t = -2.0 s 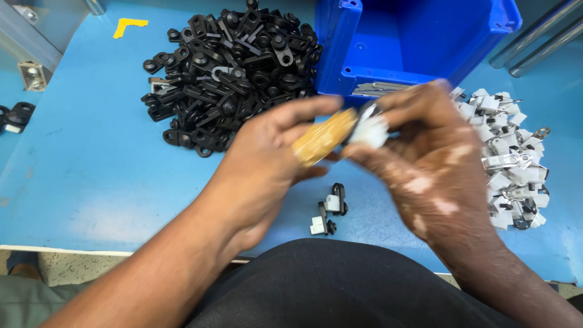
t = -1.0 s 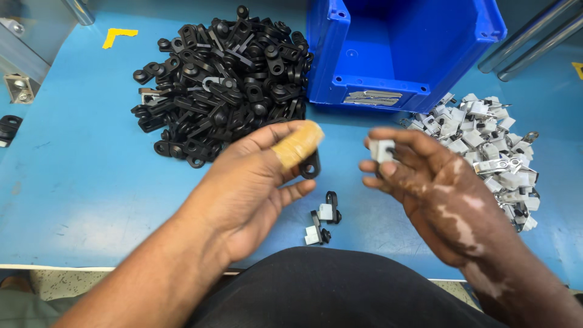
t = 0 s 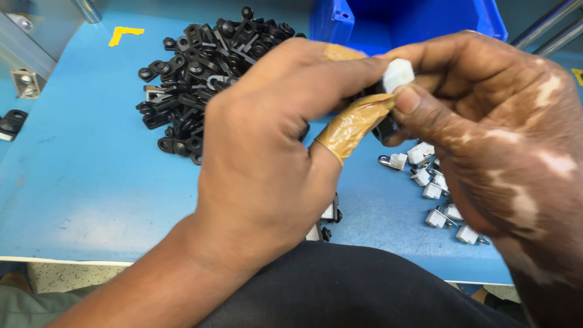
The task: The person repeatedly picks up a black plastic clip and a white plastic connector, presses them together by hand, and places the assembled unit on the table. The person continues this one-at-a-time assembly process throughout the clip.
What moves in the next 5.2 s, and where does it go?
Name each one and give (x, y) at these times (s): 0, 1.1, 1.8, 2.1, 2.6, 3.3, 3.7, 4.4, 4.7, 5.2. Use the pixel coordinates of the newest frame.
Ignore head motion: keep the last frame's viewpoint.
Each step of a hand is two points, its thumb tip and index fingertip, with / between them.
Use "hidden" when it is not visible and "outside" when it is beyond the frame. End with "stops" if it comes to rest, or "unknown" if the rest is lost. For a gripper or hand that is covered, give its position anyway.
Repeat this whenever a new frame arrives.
assembled black and white clip unit: hidden hidden hidden hidden hidden (288, 195) (283, 213) stops
black plastic clip: (383, 117) hidden (370, 84) (399, 94) (431, 118) (355, 208) stops
white plastic connector: (397, 77) (457, 78) (388, 96) (412, 112) (455, 135) (347, 211) stops
black plastic clip: hidden hidden hidden hidden hidden hidden hidden (359, 159) (359, 121) (385, 109)
white plastic connector: (397, 161) (397, 161) (397, 161) (397, 161) (397, 161) (397, 161) (392, 165) (393, 137) (398, 132) (415, 98)
left hand: (350, 107)/(385, 57) (387, 71)/(377, 36) (352, 69)/(356, 28) (379, 79)/(387, 50) (379, 108)/(384, 109) (271, 216)/(280, 196) (279, 175)/(283, 159) (338, 133)/(353, 147) (332, 131)/(357, 141) (366, 116)/(376, 71)
right hand: (380, 77)/(374, 50) (411, 80)/(427, 73) (370, 118)/(414, 74) (368, 147)/(432, 97) (416, 159)/(457, 128) (360, 211)/(370, 186) (395, 179)/(392, 164) (387, 160)/(391, 123) (390, 145)/(396, 114) (399, 120)/(422, 76)

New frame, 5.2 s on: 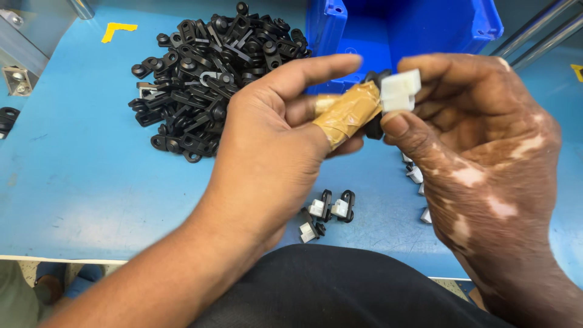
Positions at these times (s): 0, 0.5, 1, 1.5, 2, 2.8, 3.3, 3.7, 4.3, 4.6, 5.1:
black plastic clip: (373, 105) (392, 125) (396, 83) (414, 63) (412, 79) (411, 100) (328, 162) (303, 199) stops
white plastic connector: (399, 92) (437, 84) (460, 58) (484, 75) (474, 98) (407, 124) (324, 171) (295, 201) stops
black plastic clip: hidden hidden hidden hidden hidden hidden hidden (272, 84) (305, 174) (319, 160) (351, 130)
white plastic connector: hidden hidden hidden hidden hidden hidden hidden hidden (412, 153) (394, 161) (382, 114)
left hand: (356, 112)/(367, 66) (396, 93)/(404, 66) (391, 41)/(389, 30) (366, 86)/(362, 41) (421, 66)/outside (367, 109)/(390, 53) (270, 119)/(263, 97) (272, 106)/(265, 91) (300, 154)/(306, 144) (306, 141)/(320, 139) (333, 109)/(347, 129)
right hand: (389, 116)/(413, 71) (404, 115)/(476, 79) (427, 71)/(481, 54) (416, 78)/(448, 70) (427, 99)/(475, 75) (375, 149)/(442, 109) (311, 194)/(325, 161) (398, 165)/(397, 146) (406, 164)/(407, 152) (392, 169)/(386, 149) (381, 130)/(385, 102)

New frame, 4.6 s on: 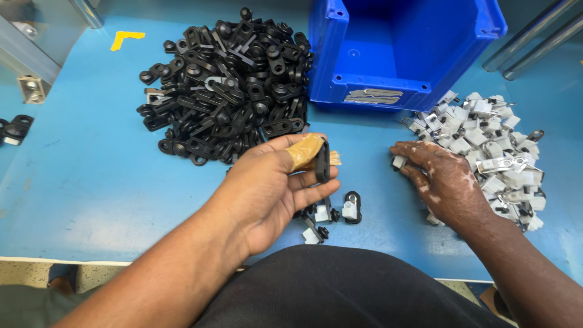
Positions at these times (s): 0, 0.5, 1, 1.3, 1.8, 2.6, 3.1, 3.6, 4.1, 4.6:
black plastic clip: (322, 161) (354, 131) (389, 119) (359, 109) (388, 99) (390, 86) (391, 77) (349, 157) (330, 195) (330, 195)
white plastic connector: (399, 161) (385, 114) (397, 86) (383, 94) (427, 82) (448, 79) (394, 105) (413, 119) (342, 196) (342, 196)
left hand: (309, 143)/(323, 140) (335, 111)/(349, 130) (373, 120)/(380, 84) (331, 116)/(347, 81) (373, 84)/(378, 61) (374, 67)/outside (366, 75)/(365, 36) (376, 105)/(368, 48) (231, 98)/(244, 78) (286, 100)/(298, 111)
right hand: (396, 170)/(391, 150) (383, 130)/(387, 103) (390, 91)/(391, 64) (391, 118)/(405, 84) (412, 117)/(458, 72) (415, 88)/(437, 60) (381, 131)/(432, 87) (379, 139)/(437, 96) (343, 185)/(347, 168) (395, 150)/(381, 134)

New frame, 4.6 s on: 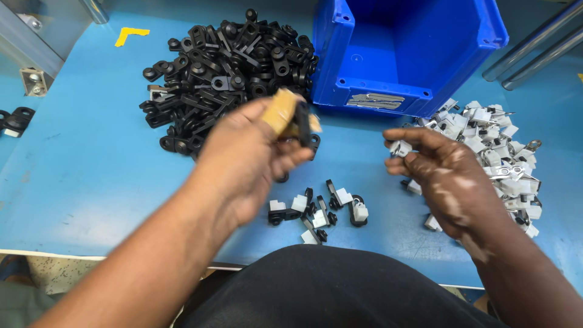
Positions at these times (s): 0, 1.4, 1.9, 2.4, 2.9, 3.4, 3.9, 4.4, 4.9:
black plastic clip: (302, 123) (362, 135) (352, 94) (327, 91) (381, 65) (339, 151) (331, 221) stops
white plastic connector: (400, 149) (398, 88) (416, 88) (370, 87) (373, 111) (346, 158) (322, 223) stops
black plastic clip: hidden hidden hidden hidden hidden hidden hidden (303, 128) (321, 144)
white plastic connector: hidden hidden hidden hidden hidden hidden hidden (407, 164) (384, 124)
left hand: (290, 102)/(302, 113) (368, 91)/(370, 75) (333, 89)/(337, 67) (317, 56)/(308, 11) (346, 93)/(347, 40) (311, 171)/(314, 136) (284, 128)/(276, 116) (281, 147)/(295, 112) (297, 131)/(310, 132)
right hand: (396, 155)/(382, 138) (369, 106)/(413, 59) (362, 100)/(389, 87) (342, 88)/(349, 60) (335, 135)/(392, 93) (326, 178)/(343, 147) (425, 177)/(438, 158) (402, 175)/(409, 157) (381, 136)/(387, 113)

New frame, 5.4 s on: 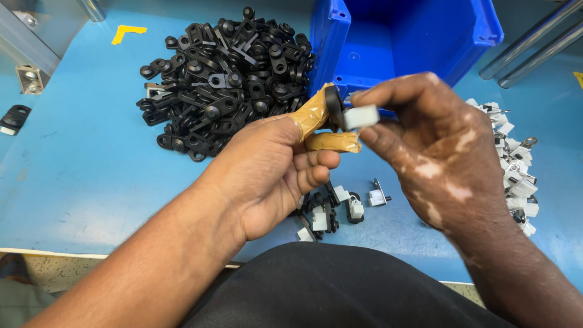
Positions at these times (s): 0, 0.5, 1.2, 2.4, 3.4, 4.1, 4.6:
black plastic clip: (334, 108) (359, 113) (370, 93) (344, 105) (383, 109) hidden hidden
white plastic connector: (361, 117) (369, 82) (401, 79) (361, 111) (397, 117) hidden hidden
white plastic connector: (377, 197) (377, 197) (377, 197) (377, 197) (377, 197) (362, 209) hidden
left hand: (304, 120)/(332, 125) (334, 126)/(347, 88) (359, 63)/(365, 48) (344, 69)/(353, 30) (329, 104)/(348, 92) (343, 246)/(343, 180) (179, 178)/(166, 133)
right hand: (360, 132)/(365, 105) (361, 90)/(366, 77) (387, 105)/(425, 75) (345, 125)/(377, 98) (381, 141)/(419, 108) (349, 233)/(347, 184) (184, 164)/(196, 133)

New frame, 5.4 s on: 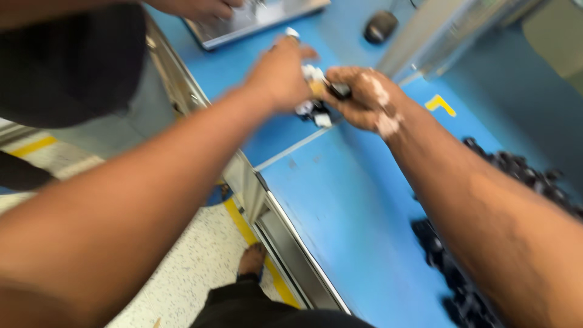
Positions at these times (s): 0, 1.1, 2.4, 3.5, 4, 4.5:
left hand: (314, 89)/(313, 54) outside outside outside outside outside
right hand: (332, 72)/(329, 74) outside outside outside outside unknown

